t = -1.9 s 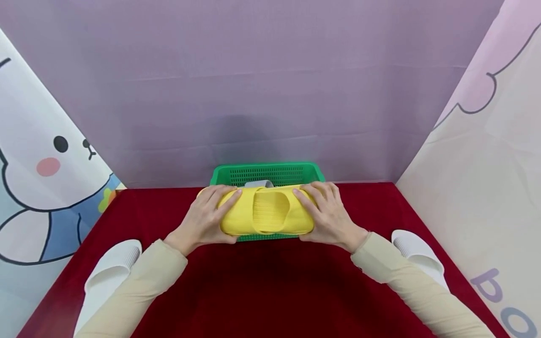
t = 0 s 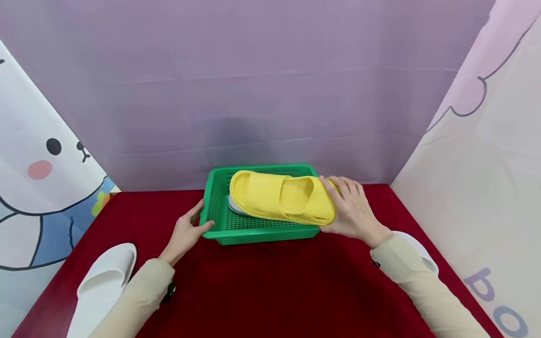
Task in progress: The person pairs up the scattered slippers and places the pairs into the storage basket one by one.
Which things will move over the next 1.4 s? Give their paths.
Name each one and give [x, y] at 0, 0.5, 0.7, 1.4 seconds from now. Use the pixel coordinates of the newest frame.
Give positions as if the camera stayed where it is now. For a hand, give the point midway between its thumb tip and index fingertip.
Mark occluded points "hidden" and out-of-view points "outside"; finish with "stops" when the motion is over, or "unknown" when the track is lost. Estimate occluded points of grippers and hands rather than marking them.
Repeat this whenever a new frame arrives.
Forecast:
nested pair of yellow slippers: [283, 198] [272, 199] stops
right hand: [319, 203] [304, 199] [299, 200] [297, 197]

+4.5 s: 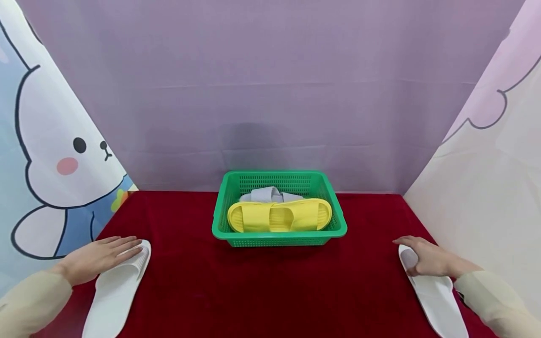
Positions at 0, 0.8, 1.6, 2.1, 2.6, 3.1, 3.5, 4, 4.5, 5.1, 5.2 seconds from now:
white slipper: [118, 288] [118, 283] [125, 278] [123, 280] [143, 263] [152, 234] [164, 220] [181, 204] [201, 204] [216, 202] [219, 202]
white slipper: [434, 292] [433, 289] [431, 287] [423, 285] [417, 275] [404, 259] [391, 240] [384, 218] [384, 216] [385, 213] [384, 211]
left hand: [131, 254] [126, 269] [126, 269] [123, 272] [137, 257] [136, 235] [139, 225] [152, 216] [172, 215] [190, 213] [194, 211]
right hand: [399, 258] [410, 263] [419, 256] [415, 253] [410, 245] [404, 232] [401, 217] [401, 199] [399, 199] [405, 196] [404, 195]

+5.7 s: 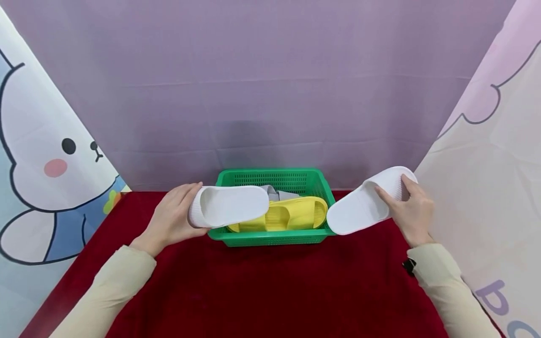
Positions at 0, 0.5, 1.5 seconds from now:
white slipper: [225, 206] [235, 206] [243, 200]
white slipper: [371, 201] [359, 195] [343, 186]
left hand: [204, 209] [213, 208] [224, 202]
right hand: [389, 183] [377, 178] [365, 172]

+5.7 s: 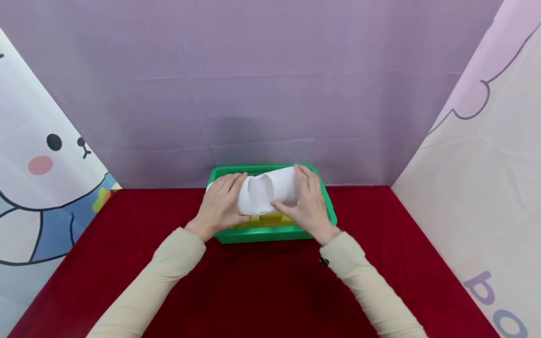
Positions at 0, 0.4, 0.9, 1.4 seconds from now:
white slipper: [246, 197] [243, 204] [243, 210] [244, 211]
white slipper: [276, 190] [272, 201] [273, 208] [272, 209]
left hand: [246, 195] [243, 204] [245, 209] [247, 210]
right hand: [281, 186] [281, 205] [280, 211] [277, 213]

